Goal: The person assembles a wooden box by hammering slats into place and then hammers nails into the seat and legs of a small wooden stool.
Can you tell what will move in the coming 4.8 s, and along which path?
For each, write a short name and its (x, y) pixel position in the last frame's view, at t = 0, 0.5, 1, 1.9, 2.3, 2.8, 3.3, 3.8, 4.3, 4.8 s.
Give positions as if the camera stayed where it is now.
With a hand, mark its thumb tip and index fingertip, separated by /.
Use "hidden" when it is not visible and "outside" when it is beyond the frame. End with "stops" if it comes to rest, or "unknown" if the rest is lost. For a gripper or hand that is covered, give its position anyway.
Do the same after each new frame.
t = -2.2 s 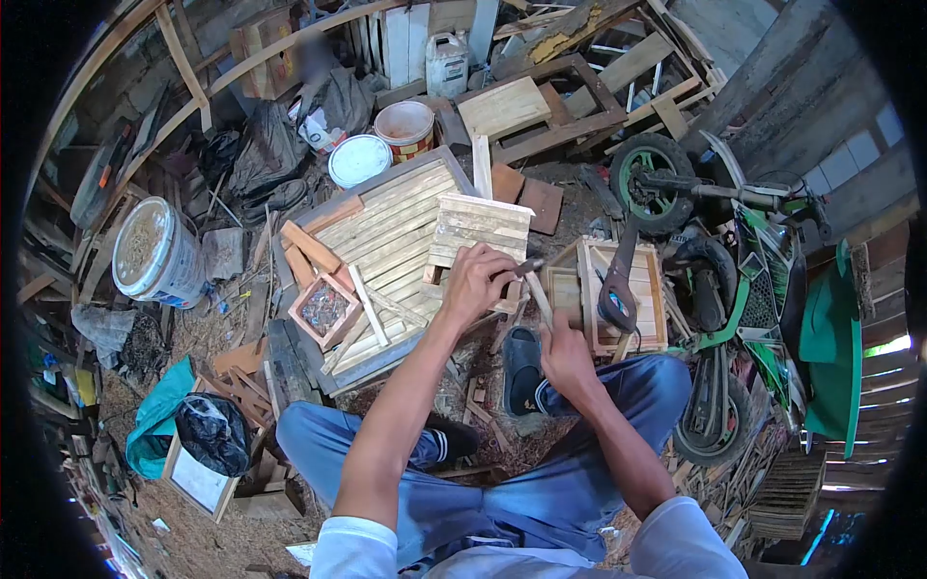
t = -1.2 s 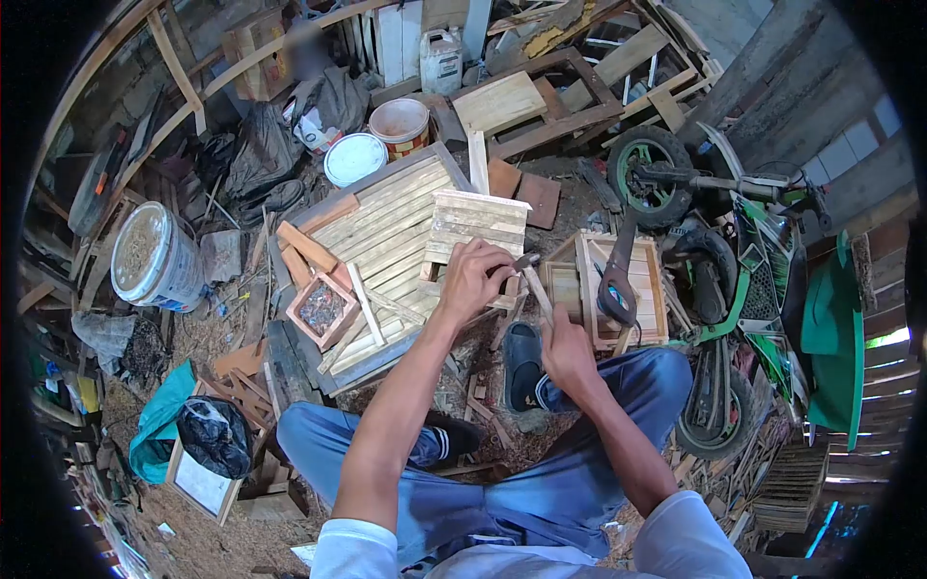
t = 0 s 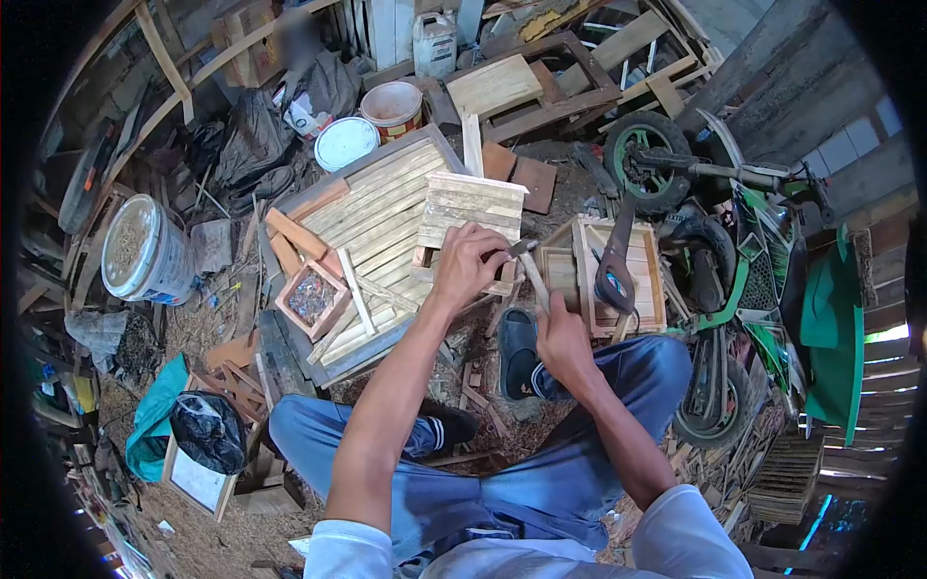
wooden-handled hammer: (536, 281) (580, 271) (549, 272) (548, 280) (566, 269) (548, 275) (537, 280) (542, 279) (543, 275) (554, 277)

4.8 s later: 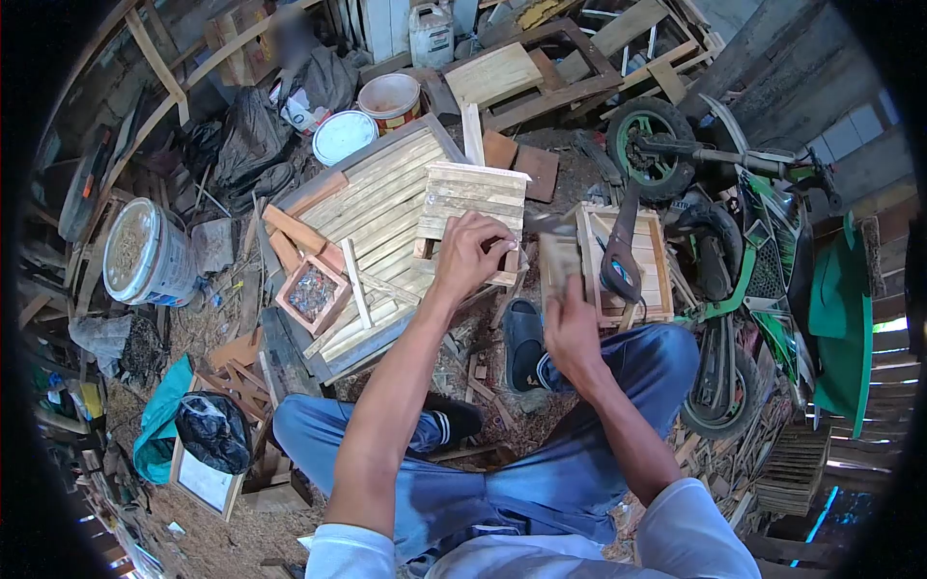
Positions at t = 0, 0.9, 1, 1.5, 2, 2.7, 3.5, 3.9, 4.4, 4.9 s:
wooden-handled hammer: (558, 266) (546, 265) (561, 257) (551, 252) (554, 273) (545, 268) (550, 247) (542, 251) (538, 249) (544, 255)
left hand: (510, 244)/(507, 241) (509, 244)/(507, 241) (510, 245)/(507, 240) (515, 250)/(512, 241) (515, 249)/(510, 241) (514, 252)/(507, 245) (486, 214)/(492, 198) (498, 195)/(498, 170) (504, 197)/(512, 170) (505, 192)/(497, 166)
right hand: (547, 295)/(557, 292) (548, 294)/(560, 293) (555, 282)/(569, 282) (549, 277)/(559, 278) (550, 299)/(562, 299) (549, 294)/(561, 293) (544, 265)/(545, 261) (527, 268)/(531, 251) (520, 264)/(523, 251) (536, 275)/(537, 270)

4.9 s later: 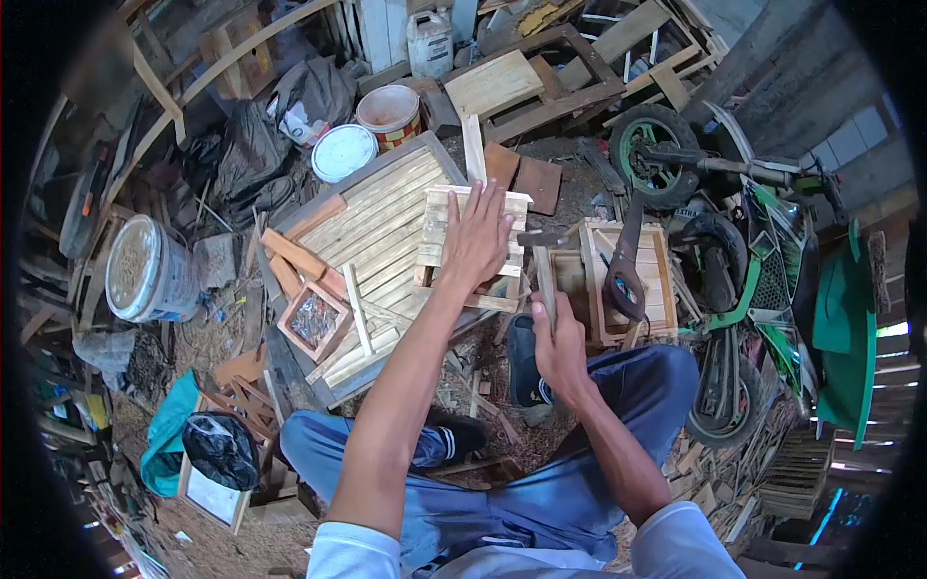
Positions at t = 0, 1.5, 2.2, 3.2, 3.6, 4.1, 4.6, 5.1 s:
wooden-handled hammer: (546, 284) (555, 295) (559, 294) (549, 292) (550, 295) (560, 303) (553, 299) (565, 303)
right hand: (538, 306)/(539, 299) (548, 321)/(561, 319) (551, 321)/(562, 321) stops

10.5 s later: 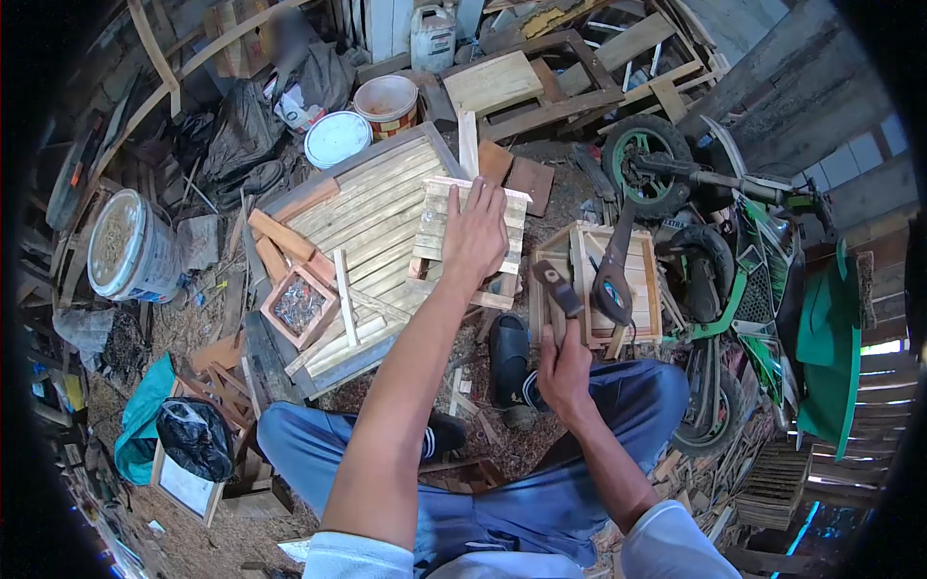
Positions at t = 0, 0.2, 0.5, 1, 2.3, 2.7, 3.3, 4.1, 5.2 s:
wooden-handled hammer: (558, 311) (546, 304) (552, 307) (552, 311) (541, 302) (543, 276) (531, 273) (527, 273) (538, 267)
thin wooden slat: (465, 261) (464, 260) (465, 260) (464, 260) (465, 260) (468, 262) (471, 261) (479, 248) (469, 264)
left hand: (499, 215)/(498, 188) (498, 212)/(498, 190) (496, 215)/(496, 188) (497, 215)/(499, 189) (498, 217)/(498, 188) (484, 219)/(489, 192) (428, 267)/(416, 252) (431, 267)/(427, 250) (419, 270)/(408, 251)
right hand: (544, 330)/(555, 329) (541, 327)/(550, 326) (541, 328)/(550, 326) (542, 327)/(551, 323) (536, 328)/(547, 326) (520, 292)/(529, 283) (509, 293)/(520, 278) (510, 292)/(520, 278) (521, 282)/(523, 276)

